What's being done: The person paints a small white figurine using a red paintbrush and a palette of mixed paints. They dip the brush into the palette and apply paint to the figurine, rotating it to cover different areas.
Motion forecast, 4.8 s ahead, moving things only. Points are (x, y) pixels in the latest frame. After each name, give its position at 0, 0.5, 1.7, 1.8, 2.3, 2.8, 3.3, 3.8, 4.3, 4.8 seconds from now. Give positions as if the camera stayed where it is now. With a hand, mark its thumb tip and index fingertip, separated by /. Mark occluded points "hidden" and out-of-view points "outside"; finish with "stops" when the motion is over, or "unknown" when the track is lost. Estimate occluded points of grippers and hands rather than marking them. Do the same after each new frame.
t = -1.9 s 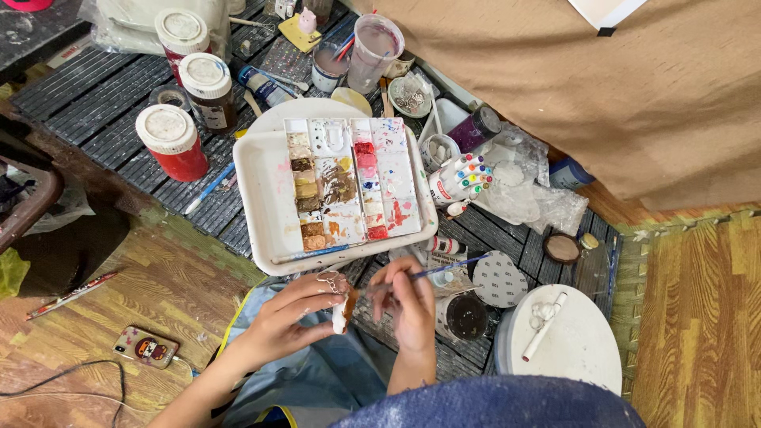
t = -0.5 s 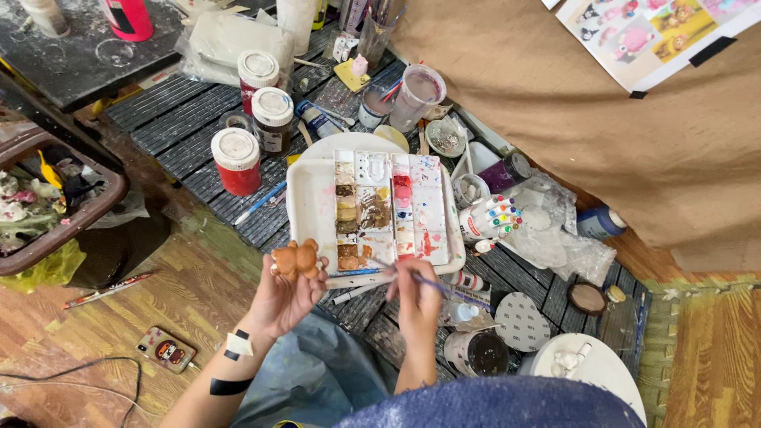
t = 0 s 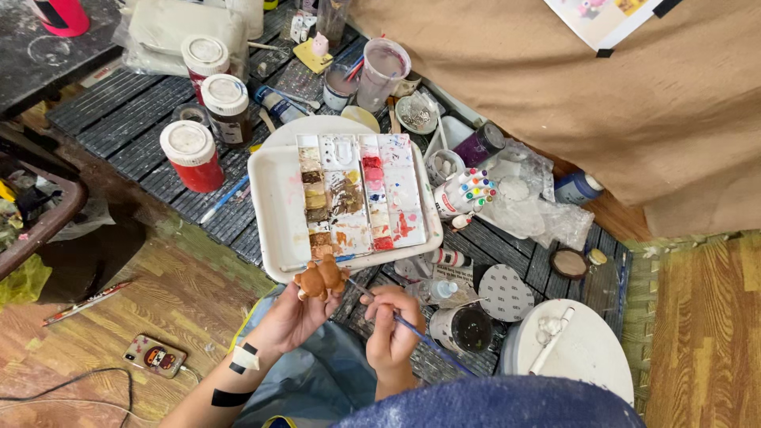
small brown and white bear figurine: (320, 279) (322, 281) (312, 294) (312, 294) (316, 293) (318, 294) (320, 291) (321, 284) (330, 278) (334, 279)
dark blue paintbrush: (410, 326) (397, 339) (400, 338) (400, 342) (397, 340) (424, 333) (383, 342) (387, 334) (405, 316) (408, 319)
left hand: (288, 282)/(328, 263) (291, 288)/(330, 265) (278, 292)/(328, 272) (278, 292)/(327, 273) (281, 293)/(330, 276) (284, 290)/(331, 276) (286, 290)/(334, 275) (291, 294)/(327, 266) (303, 290)/(330, 251) (314, 293)/(329, 249)
right hand: (383, 304)/(380, 298) (381, 316)/(378, 312) (381, 322)/(376, 317) (380, 325)/(376, 319) (378, 320)/(374, 316) (389, 311)/(381, 308) (364, 328)/(364, 322) (367, 320)/(367, 314) (374, 306)/(365, 305) (378, 306)/(371, 306)

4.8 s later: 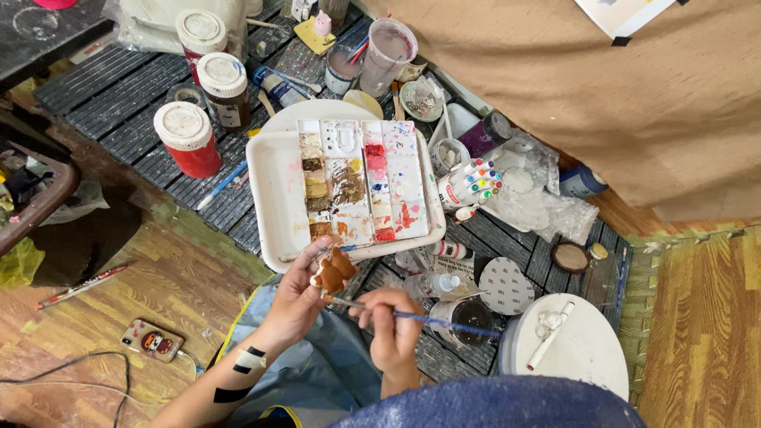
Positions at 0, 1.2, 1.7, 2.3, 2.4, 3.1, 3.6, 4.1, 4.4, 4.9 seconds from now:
small brown and white bear figurine: (334, 272) (331, 270) (324, 270) (225, 237) (229, 238) (285, 253) (338, 274) (336, 271) (330, 270) (323, 267)
dark blue paintbrush: (410, 316) (410, 331) (412, 310) (380, 233) (373, 229) (421, 259) (414, 331) (421, 331) (433, 316) (421, 329)
left hand: (314, 288)/(329, 241) (328, 288)/(326, 246) (308, 285)/(320, 252) (185, 240)/(239, 221) (187, 239)/(241, 219) (258, 259)/(290, 233) (323, 284)/(337, 249) (331, 291)/(328, 241) (330, 295)/(318, 236) (329, 295)/(303, 232)
right hand: (380, 303)/(372, 301) (368, 304)/(369, 303) (384, 301)/(376, 300) (357, 229)/(355, 229) (354, 224)/(354, 225) (395, 248)/(392, 250) (396, 327)/(398, 317) (405, 327)/(407, 315) (410, 307)/(407, 302) (401, 321)/(398, 311)

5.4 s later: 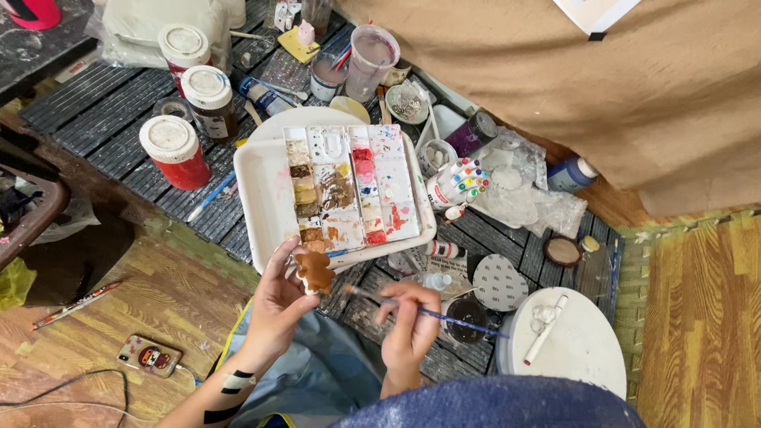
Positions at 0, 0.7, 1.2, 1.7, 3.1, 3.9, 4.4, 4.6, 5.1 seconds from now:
small brown and white bear figurine: (314, 271) (322, 269) (324, 273) (320, 267) (327, 272) (341, 287) (214, 235) (205, 239) (224, 245)
dark blue paintbrush: (428, 313) (402, 310) (406, 314) (393, 327) (385, 333) (444, 324) (354, 298) (346, 255) (325, 239)
left hand: (318, 299)/(295, 239) (302, 274)/(323, 247) (300, 275)/(330, 256) (295, 270)/(328, 258) (300, 274)/(335, 259) (337, 321)/(331, 264) (230, 264)/(198, 219) (222, 265)/(190, 221) (238, 272)/(209, 227)
right hand: (403, 303)/(397, 298) (380, 300)/(376, 294) (385, 303)/(381, 297) (369, 311)/(370, 303) (370, 325)/(373, 313) (443, 334)/(441, 321) (342, 300)/(347, 269) (341, 252)/(344, 228) (341, 255)/(342, 216)

